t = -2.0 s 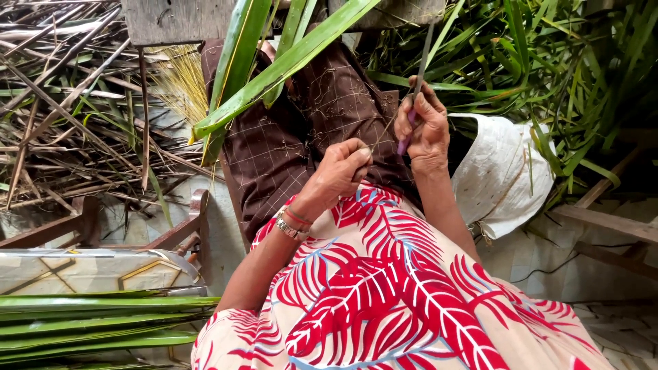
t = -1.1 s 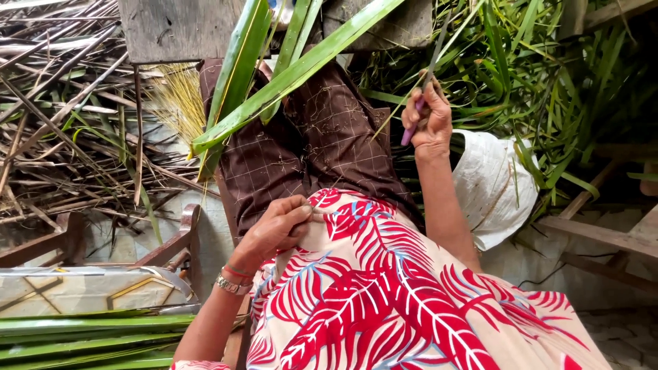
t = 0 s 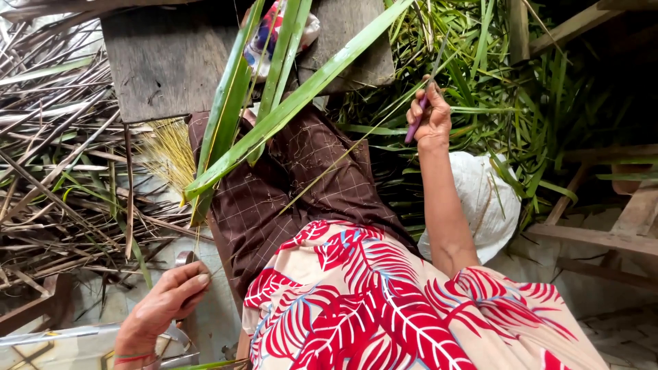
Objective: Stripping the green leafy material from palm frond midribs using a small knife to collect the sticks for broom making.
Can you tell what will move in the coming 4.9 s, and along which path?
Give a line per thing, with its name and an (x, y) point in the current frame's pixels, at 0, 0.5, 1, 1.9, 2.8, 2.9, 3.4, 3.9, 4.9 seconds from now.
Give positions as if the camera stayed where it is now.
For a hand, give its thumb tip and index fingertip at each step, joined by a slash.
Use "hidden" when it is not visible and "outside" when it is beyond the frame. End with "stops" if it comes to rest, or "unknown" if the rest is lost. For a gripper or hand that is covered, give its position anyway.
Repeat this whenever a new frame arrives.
small knife with purple handle: (428, 88) (456, 96) (457, 136) (362, 151) (447, 130) (458, 126) (360, 153) (384, 131) (381, 135)
thin yellow palm midrib: (355, 147) (330, 152) (298, 159) (377, 101) (383, 95) (382, 98) (383, 104) (386, 111) (383, 119)
left hand: (210, 277)/(197, 290) (111, 293)/(117, 301) (289, 187)/(295, 187) (349, 151)/(351, 150) (362, 145)/(365, 145) (363, 146)/(363, 148) (354, 152)/(356, 149) (355, 167)/(356, 169) (337, 194)/(337, 197)
right hand: (431, 83)/(425, 77) (460, 81)/(457, 83) (454, 134)/(475, 129) (361, 158)/(359, 135) (427, 131)/(432, 131) (447, 123)/(450, 125) (361, 160)/(356, 145) (383, 131)/(378, 126) (382, 137)/(375, 131)

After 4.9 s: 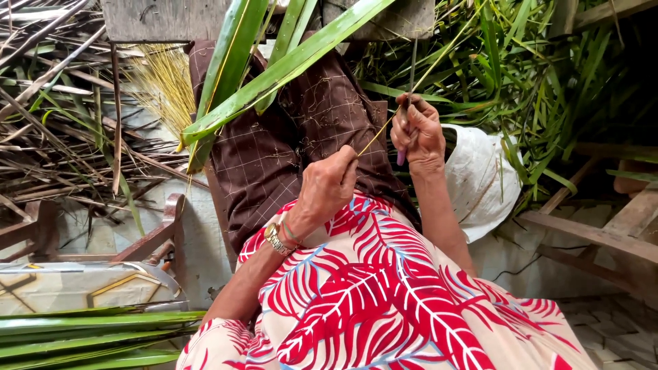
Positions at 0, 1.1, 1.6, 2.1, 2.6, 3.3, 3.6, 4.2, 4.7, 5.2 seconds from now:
small knife with purple handle: (409, 103) (462, 89) (480, 89) (505, 90) (483, 100) (406, 114) (436, 96) (406, 112) (466, 83) (421, 114)
thin yellow palm midrib: (419, 84) (386, 132) (342, 154) (296, 160) (387, 86) (417, 98) (419, 103) (415, 99) (412, 113) (405, 92)
left hand: (355, 164)/(354, 168) (263, 220)/(267, 219) (190, 237)/(190, 238) (137, 251)/(137, 257) (324, 162)/(328, 169) (351, 167)/(355, 176) (341, 177)/(344, 184) (342, 172)/(346, 178) (313, 189)/(310, 199) (322, 165)/(323, 172)
right hand: (410, 105)/(403, 97) (466, 79)/(457, 76) (486, 77)/(477, 74) (506, 76)/(505, 82) (475, 111)/(481, 100) (404, 118)/(398, 113) (435, 91)/(425, 86) (404, 117)/(401, 109) (473, 67)/(463, 65) (410, 115)/(406, 99)

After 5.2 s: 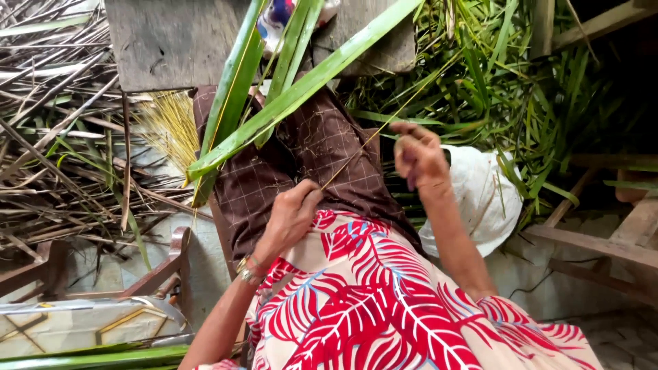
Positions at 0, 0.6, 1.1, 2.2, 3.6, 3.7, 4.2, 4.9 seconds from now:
small knife with purple handle: (409, 139) (361, 169) (425, 114) (384, 136) (457, 123) (467, 119) (381, 167) (441, 137)
thin yellow palm midrib: (391, 120) (414, 117) (411, 125) (412, 106) (434, 131) (433, 137) (421, 128) (422, 148)
left hand: (319, 192)/(320, 198) (343, 184)/(342, 187) (327, 204)/(327, 206) (346, 189)/(346, 196) (344, 217)/(344, 220) (335, 221)/(332, 227) (361, 183)/(364, 184) (348, 216)/(350, 225)
right hand: (399, 140)/(394, 126) (360, 177)/(358, 165) (421, 110)/(418, 108) (384, 144)/(386, 138) (450, 117)/(444, 117) (467, 107)/(460, 107) (381, 177)/(376, 157) (441, 134)/(430, 131)

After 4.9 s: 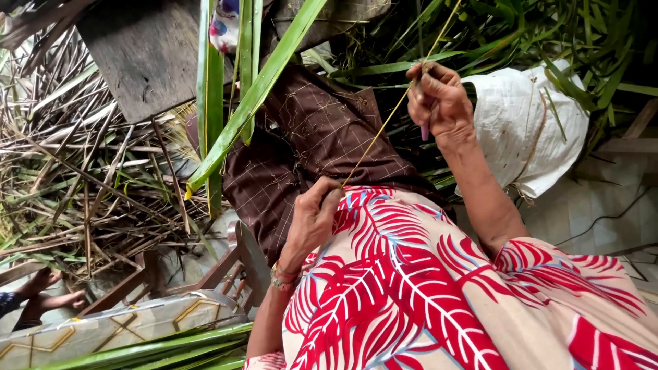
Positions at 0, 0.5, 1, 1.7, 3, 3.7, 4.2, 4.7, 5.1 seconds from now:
small knife with purple handle: (423, 80) (428, 63) (436, 68) (503, 42) (388, 92) (422, 84) (406, 93) (378, 133) (431, 86)
thin yellow palm midrib: (401, 101) (400, 91) (386, 114) (269, 148) (267, 184) (343, 177) (344, 178) (330, 193) (330, 196)
left hand: (338, 191)/(343, 199) (327, 185)/(328, 186) (323, 193)/(326, 193) (232, 211)/(238, 214) (317, 150)/(315, 152) (367, 188)/(368, 185) (359, 166)/(363, 184) (353, 165)/(354, 169) (349, 185)/(351, 187)
right hand: (420, 78)/(410, 77) (424, 61)/(416, 58) (434, 62)/(424, 57) (512, 11)/(504, 9) (387, 96)/(376, 86) (419, 87)/(410, 83) (400, 98)/(395, 95) (380, 143)/(376, 133) (424, 71)/(420, 62)

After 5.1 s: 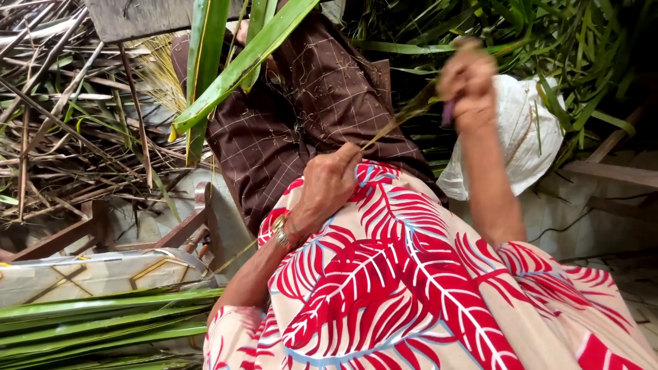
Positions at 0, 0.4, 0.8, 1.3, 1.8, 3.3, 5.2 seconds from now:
small knife with purple handle: (454, 72) (383, 124) (396, 110) (512, 38) (393, 115) (417, 86) (355, 81)
thin yellow palm midrib: (334, 166) (354, 145) (365, 149) (366, 146) (376, 133) (325, 176) hidden
left hand: (357, 158)/(359, 161) (373, 134)/(380, 133) (376, 143)/(386, 144) (363, 151)/(372, 163) (369, 139)/(381, 146) (353, 156)/(357, 159) (127, 144)/(141, 140)
right hand: (452, 54)/(450, 44) (384, 138)/(376, 112) (400, 126)/(392, 116) (510, 32)/(505, 31) (395, 130)/(385, 120) (415, 89)/(410, 75) (360, 94)/(360, 89)

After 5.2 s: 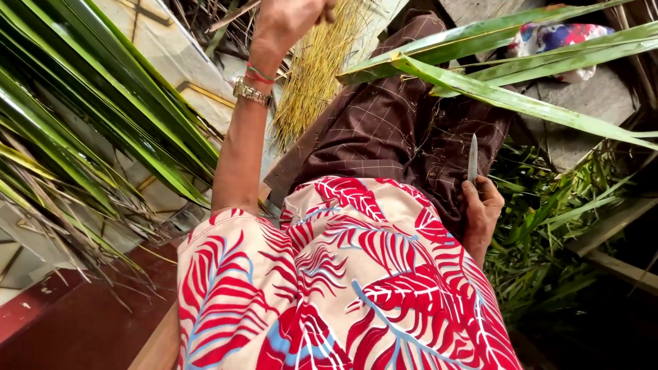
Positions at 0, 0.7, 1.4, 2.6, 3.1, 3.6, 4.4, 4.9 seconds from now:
small knife with purple handle: (473, 173) (470, 175) (473, 176) (493, 199) (603, 270) (594, 364) (493, 225) (513, 241)
long green palm leaflet: (519, 103) (519, 103) (545, 101) (618, 190) (588, 231) (569, 155) (568, 202) (575, 177)
left hand: (316, 13)/(329, 25) (357, 31)/(361, 25) (416, 68)/(438, 57) (494, 164)/(487, 164) (463, 155)/(450, 154) (513, 153)/(504, 161) (522, 201)/(525, 201) (521, 191)/(526, 195)
right hand: (466, 183)/(468, 180) (464, 183)/(467, 180) (466, 184)/(467, 183) (487, 204)/(487, 203) (608, 265)/(608, 277) (640, 347)/(626, 361) (510, 202)/(507, 206) (504, 230)/(501, 237)

